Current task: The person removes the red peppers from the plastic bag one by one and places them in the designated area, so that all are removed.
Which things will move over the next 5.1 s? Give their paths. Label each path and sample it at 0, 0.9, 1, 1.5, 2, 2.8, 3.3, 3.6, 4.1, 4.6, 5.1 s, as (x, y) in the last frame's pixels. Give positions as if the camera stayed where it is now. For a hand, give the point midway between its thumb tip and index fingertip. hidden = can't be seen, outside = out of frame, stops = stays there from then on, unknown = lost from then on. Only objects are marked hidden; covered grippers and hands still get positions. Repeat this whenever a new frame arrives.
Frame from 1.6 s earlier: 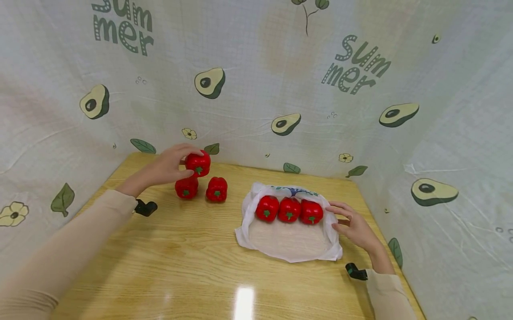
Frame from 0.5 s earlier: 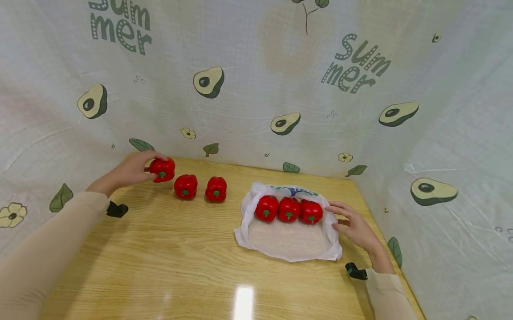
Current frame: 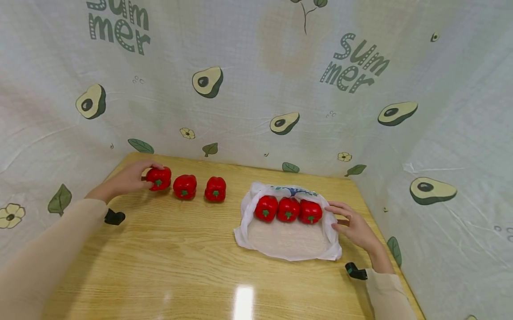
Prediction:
left hand: (155, 178) (153, 185) (153, 184) (164, 177) (198, 175) (253, 194) (285, 208) (300, 215) (311, 218) (315, 216) (317, 213)

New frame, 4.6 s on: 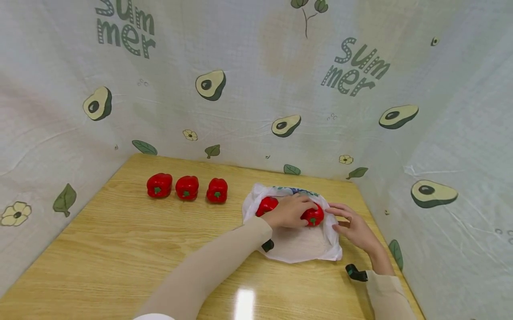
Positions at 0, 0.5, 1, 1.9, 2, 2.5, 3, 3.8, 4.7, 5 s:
red bell pepper: (313, 215) (314, 216) (314, 216) (296, 214) (289, 212) (255, 200) (234, 203) (215, 212) stops
left hand: (316, 218) (317, 215) (318, 216) (300, 213) (293, 211) (256, 202) (234, 205) (214, 215) stops

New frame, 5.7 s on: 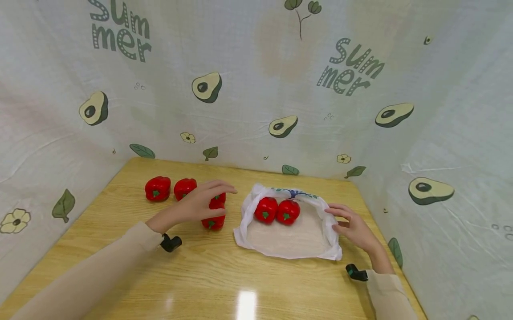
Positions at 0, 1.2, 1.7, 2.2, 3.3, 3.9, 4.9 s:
red bell pepper: (288, 212) (288, 212) (289, 212) (289, 212) (293, 212) (276, 202) (211, 193)
left hand: (231, 204) (287, 208) (294, 210) (296, 212) (297, 213) (278, 204) (210, 195)

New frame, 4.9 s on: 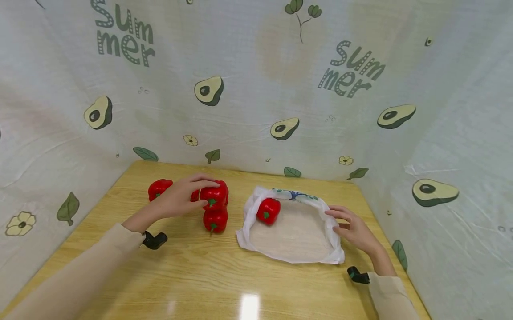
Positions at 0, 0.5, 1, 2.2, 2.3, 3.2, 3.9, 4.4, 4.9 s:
red bell pepper: (213, 195) (192, 200) (184, 209) (182, 217) stops
left hand: (212, 197) (190, 202) (181, 212) (178, 220) (178, 220) (221, 206) (270, 210) (280, 214) (277, 212)

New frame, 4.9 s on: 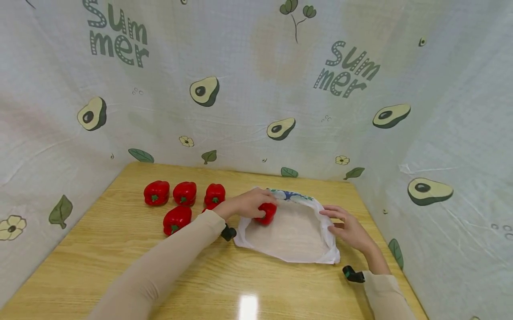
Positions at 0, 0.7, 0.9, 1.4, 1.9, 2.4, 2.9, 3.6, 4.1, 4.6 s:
red bell pepper: (266, 212) (268, 215) (269, 216) (270, 212) (255, 201) (224, 190) (188, 188) (147, 195) (139, 208) (142, 220)
left hand: (274, 212) (273, 216) (275, 216) (277, 211) (261, 200) (226, 191) (188, 187) (147, 195) (137, 209) (140, 219)

